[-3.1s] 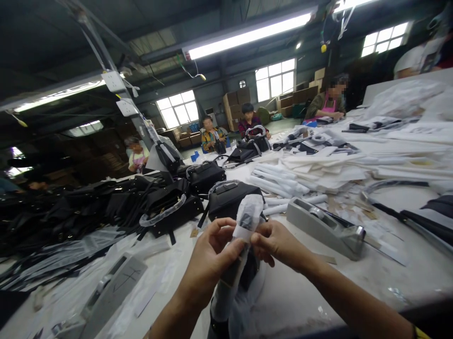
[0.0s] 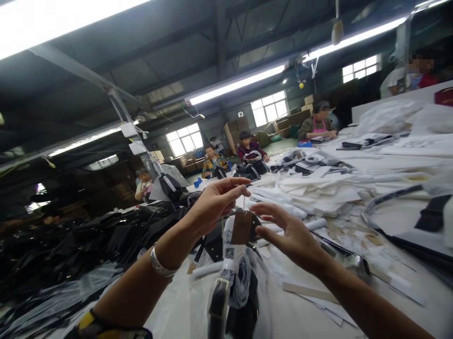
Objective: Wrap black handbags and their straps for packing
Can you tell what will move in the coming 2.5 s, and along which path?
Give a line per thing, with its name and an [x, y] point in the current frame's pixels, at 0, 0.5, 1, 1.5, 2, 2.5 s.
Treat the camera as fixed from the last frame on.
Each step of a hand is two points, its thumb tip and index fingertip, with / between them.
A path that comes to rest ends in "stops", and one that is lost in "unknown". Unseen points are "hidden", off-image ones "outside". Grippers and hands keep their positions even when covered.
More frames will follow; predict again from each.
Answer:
black handbag with plastic-wrapped buckle strap: [237, 297] [237, 297] [237, 297] [237, 297] [237, 297] outside
brown paper hang tag: [241, 228] [273, 215] [270, 232] [254, 235] hidden hidden
left hand: [249, 187]/[252, 183] [265, 195]/[269, 193] [259, 189]/[267, 190] [255, 194]/[261, 189] [212, 270]/[215, 272] outside
right hand: [255, 229]/[252, 209] [283, 220]/[270, 206] [294, 228]/[281, 232] [253, 247]/[258, 206] [260, 297]/[263, 315] [225, 324]/outside

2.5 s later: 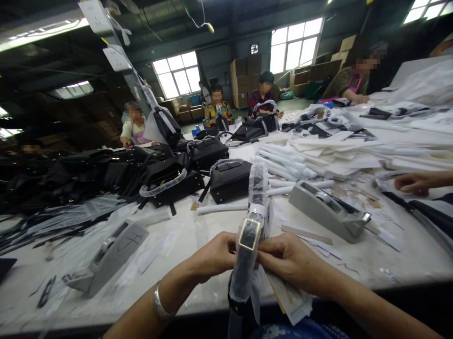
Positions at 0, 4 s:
black handbag with plastic-wrapped buckle strap: [246, 268] [262, 313]
right hand: [251, 256]/[245, 267] [268, 277]/[274, 254]

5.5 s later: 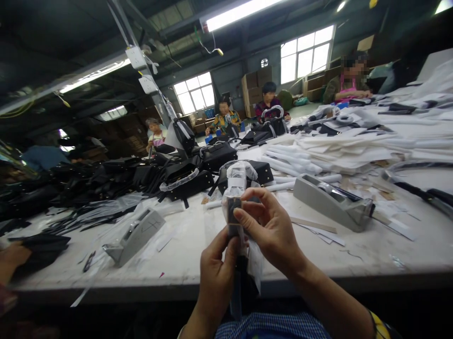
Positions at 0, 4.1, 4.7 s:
left hand: [237, 241]/[240, 228] [247, 185]/[246, 178] [222, 175]/[225, 182]
right hand: [237, 214]/[244, 202] [315, 134]/[311, 139] [257, 159]/[256, 166]

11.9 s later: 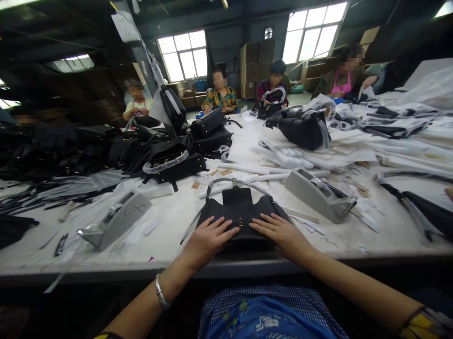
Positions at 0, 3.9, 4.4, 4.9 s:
white foam wrapping sheet: hidden [269, 204] [218, 224] [232, 217]
right hand: [270, 240]/[248, 225] [285, 230]/[277, 223] [246, 234]/[240, 231] [254, 230]/[238, 222]

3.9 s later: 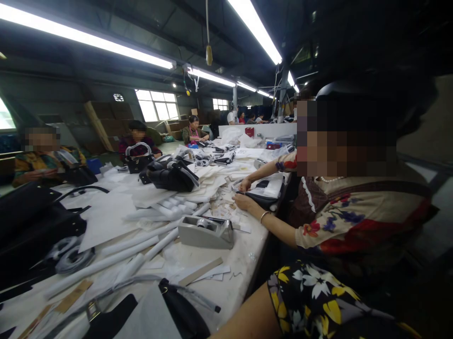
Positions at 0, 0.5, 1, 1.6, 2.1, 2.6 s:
white foam wrapping sheet: [150, 318] outside outside outside outside outside

